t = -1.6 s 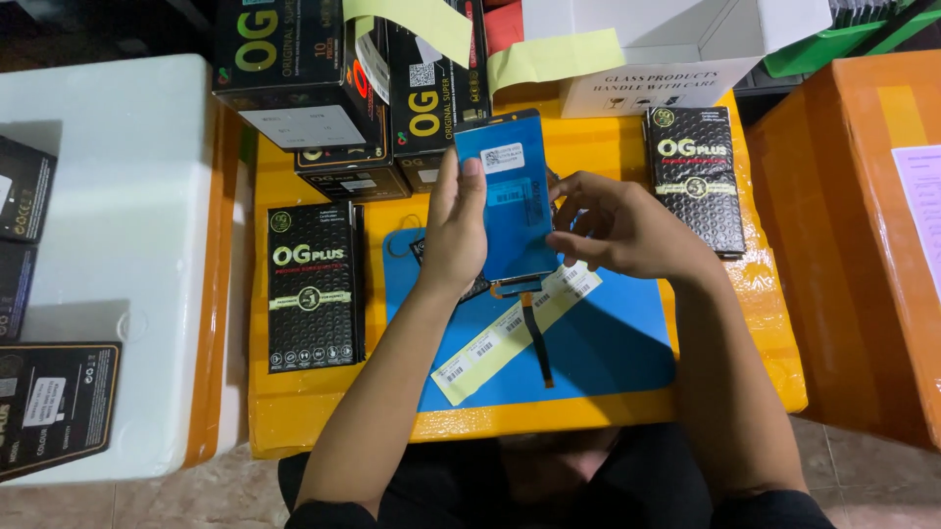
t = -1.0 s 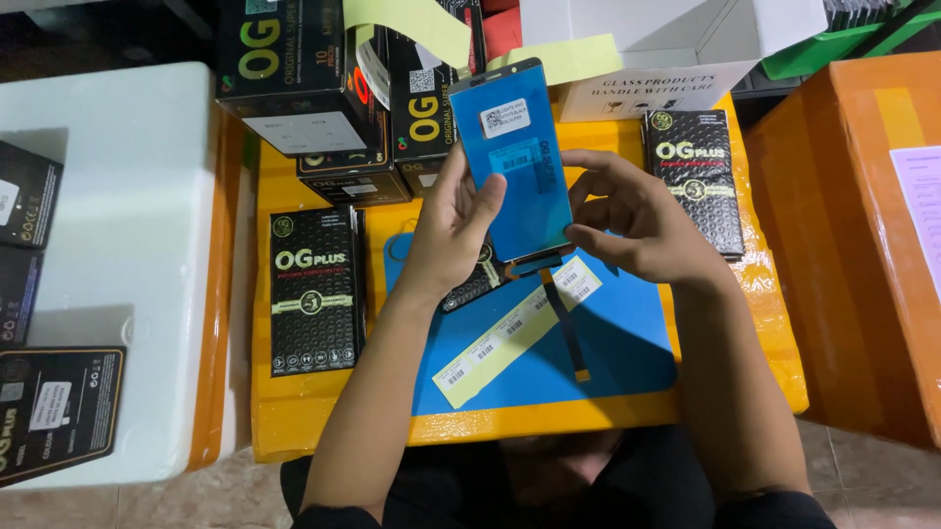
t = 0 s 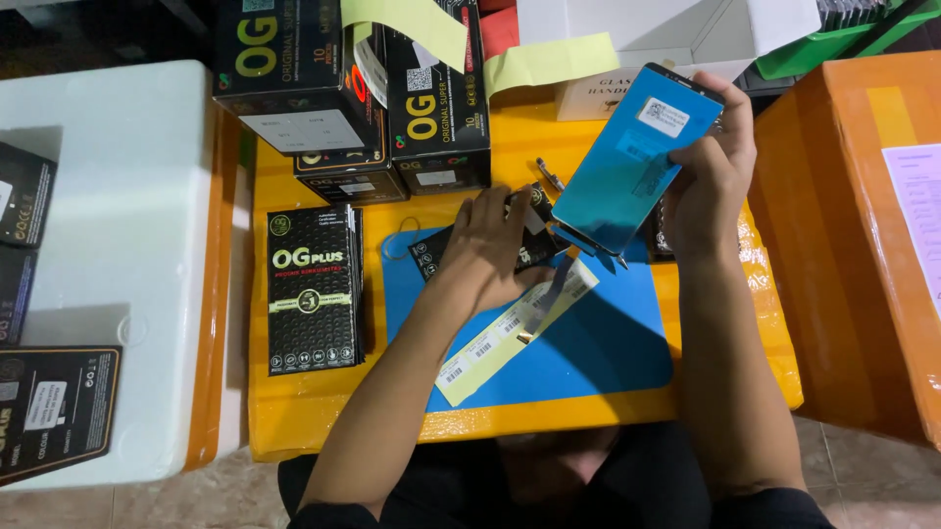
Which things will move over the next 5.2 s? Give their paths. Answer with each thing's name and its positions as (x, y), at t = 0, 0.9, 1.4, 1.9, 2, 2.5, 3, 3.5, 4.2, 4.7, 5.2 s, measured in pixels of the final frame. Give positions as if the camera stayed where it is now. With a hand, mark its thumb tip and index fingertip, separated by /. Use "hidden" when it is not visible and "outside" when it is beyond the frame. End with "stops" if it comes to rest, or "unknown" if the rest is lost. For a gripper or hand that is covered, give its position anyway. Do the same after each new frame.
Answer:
phone screen with blue backing and flex cable: (637, 162) (638, 116) (538, 154) hidden hidden hidden hidden hidden hidden hidden hidden
black OG Plus sleeve: (485, 240) (516, 209) (503, 206) (500, 217) (502, 214) (670, 103) (683, 168) (676, 167) (687, 185) stops
left hand: (558, 270)/(526, 190) (573, 244)/(525, 142) (551, 227)/(497, 137) (489, 187)/(457, 120) (508, 203)/(471, 123) (509, 222)/(523, 132) (502, 218)/(528, 147) (535, 271)/(535, 204) (462, 400)/(450, 370) (478, 403)/(458, 383) (465, 358)/(453, 366)
right hand: (680, 144)/(698, 90) (679, 139)/(734, 74) (573, 181)/(552, 138) (513, 277)/(513, 140) (501, 285)/(507, 139) (621, 176)/(703, 73) (635, 201)/(720, 144) (622, 207)/(712, 158) (699, 360)/(709, 340) (773, 487)/(793, 438) (732, 468)/(743, 418)

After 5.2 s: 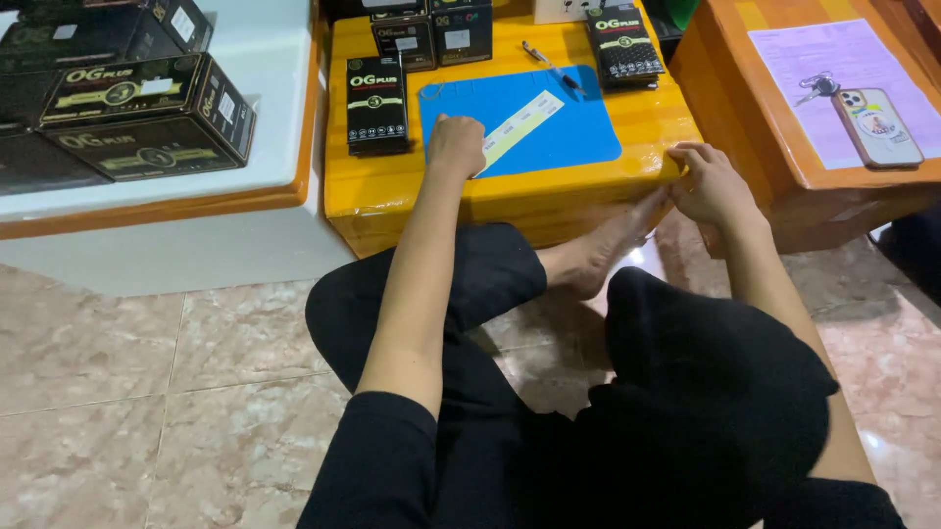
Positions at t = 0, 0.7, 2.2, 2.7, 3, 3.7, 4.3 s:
black OG Plus sleeve: (375, 101) (375, 101) (375, 101) (381, 91) (488, 29) (495, 39) (456, 34)
left hand: (484, 142)/(476, 151) (480, 135)/(475, 138) outside (415, 46)/(355, 7) (530, 21)/outside (544, 36)/outside (501, 32)/outside
right hand: (670, 187)/(672, 150) (646, 157)/(661, 131) (508, 11)/(502, 2) (506, 37)/(502, 37) (529, 14)/(524, 4) (537, 13)/(545, 21) outside

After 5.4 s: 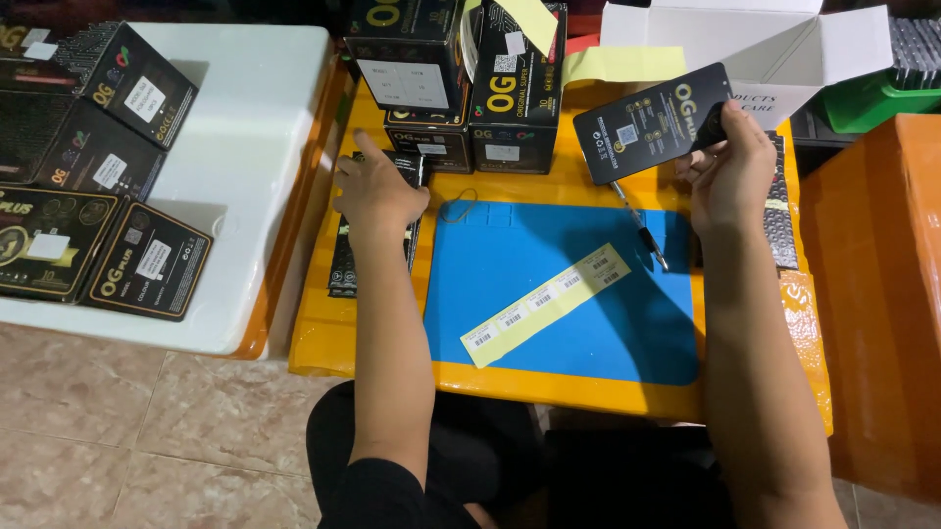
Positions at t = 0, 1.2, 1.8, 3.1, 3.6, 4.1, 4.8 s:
black phone screen: (654, 123) (575, 119) (602, 131) (557, 259) (557, 260) (547, 240) (588, 262)
clear OG Plus protective film: (654, 123) (575, 119) (602, 131) (557, 259) (555, 265) (547, 240) hidden
left hand: (425, 191)/(360, 136) (527, 114)/(526, 110) (564, 181)/(564, 130) (526, 299)/(532, 249) (521, 293)/(526, 268) (523, 276)/(515, 249) (516, 407)/(512, 357)
right hand: (729, 105)/(713, 120) (643, 138)/(639, 114) (701, 124)/(703, 127) (642, 251)/(646, 256) (595, 296)/(607, 298) (637, 234)/(646, 250) unknown

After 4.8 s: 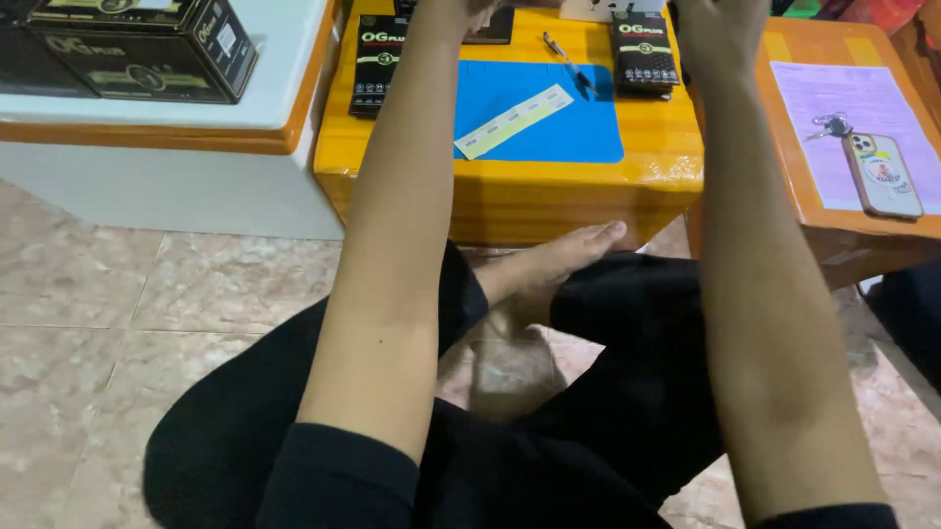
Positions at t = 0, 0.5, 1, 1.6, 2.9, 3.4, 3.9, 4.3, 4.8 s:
black phone screen: outside outside outside (518, 49) (520, 62) (513, 70) (507, 71) (500, 69) (499, 69)
clear OG Plus protective film: hidden hidden outside (518, 49) (518, 94) (516, 96) (510, 98) (496, 96) (494, 96)
left hand: (510, 48)/(505, 28) (510, 4)/outside outside (489, 59)/(493, 55) (497, 86)/(489, 89) (485, 78)/(482, 66) (478, 74)/(472, 56) (468, 68)/(461, 53) (469, 67)/(464, 55)

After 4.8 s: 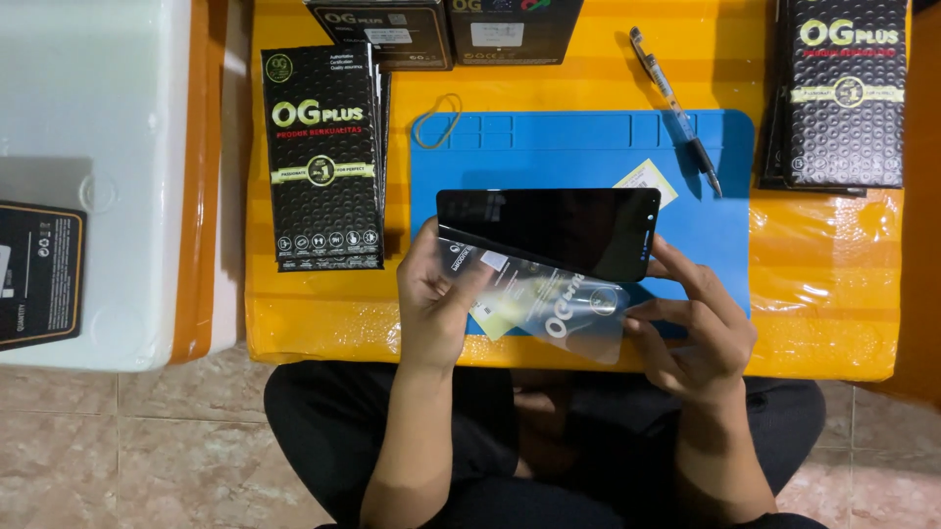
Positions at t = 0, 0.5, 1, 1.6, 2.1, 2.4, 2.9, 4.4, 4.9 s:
black phone screen: (548, 232) (564, 247) (571, 255) (588, 298) (586, 299) (584, 300) (589, 298) (588, 297) (599, 281)
clear OG Plus protective film: (535, 298) (564, 285) (583, 277) (593, 292) (593, 289) (590, 291) (592, 294) (588, 291) (600, 277)
left hand: (489, 255)/(479, 211) (515, 271)/(510, 219) (520, 281)/(533, 229) (510, 286)/(546, 272) (505, 257)/(547, 251) (503, 257)/(546, 251) (507, 258)/(548, 251) (523, 279)/(525, 236) (527, 270)/(518, 227)
right hand: (633, 311)/(633, 316) (677, 302)/(675, 303) (693, 310)/(686, 318) (710, 274)/(704, 287) (714, 276)/(710, 290) (712, 282)/(708, 295) (706, 285)/(702, 295) (693, 269)/(689, 287) (703, 261)/(695, 275)

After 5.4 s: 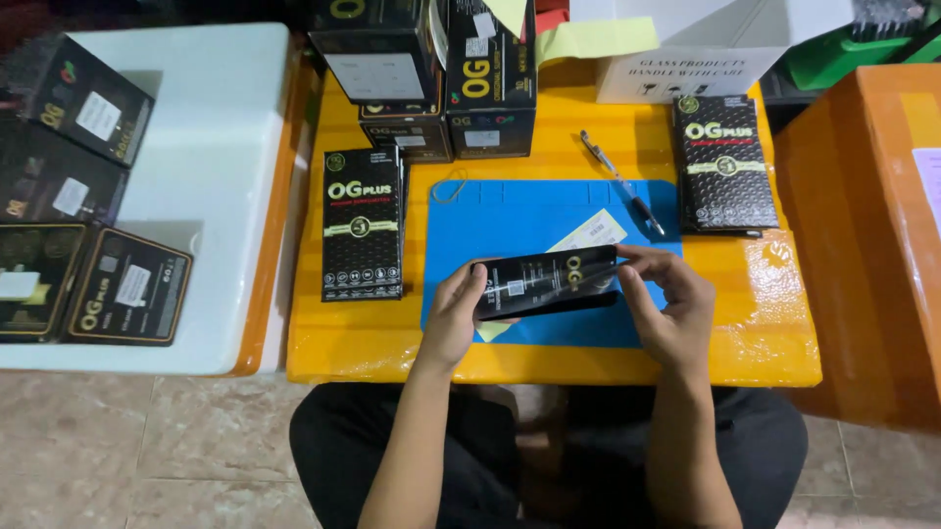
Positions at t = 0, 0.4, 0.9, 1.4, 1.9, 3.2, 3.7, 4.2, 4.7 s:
black phone screen: (547, 284) (543, 280) (531, 258) (555, 264) (545, 252) (535, 258) (541, 242) (545, 249) (545, 251)
clear OG Plus protective film: (548, 281) (545, 282) (546, 276) (559, 290) (557, 291) (539, 311) (550, 275) (559, 270) (563, 269)
left hand: (482, 257)/(507, 250) (475, 276)/(494, 279) (476, 268)/(492, 255) (506, 290)/(504, 241) (506, 304)/(497, 243) (490, 289)/(484, 243) (511, 285)/(504, 242) (521, 294)/(515, 249) (522, 297)/(514, 250)
right hand: (622, 263)/(626, 274) (619, 275)/(625, 286) (622, 286)/(623, 296) (650, 277)/(648, 286) (646, 270)/(641, 282) (618, 315)/(623, 317) (641, 278)/(640, 292) (657, 268)/(651, 289) (654, 263)/(646, 281)

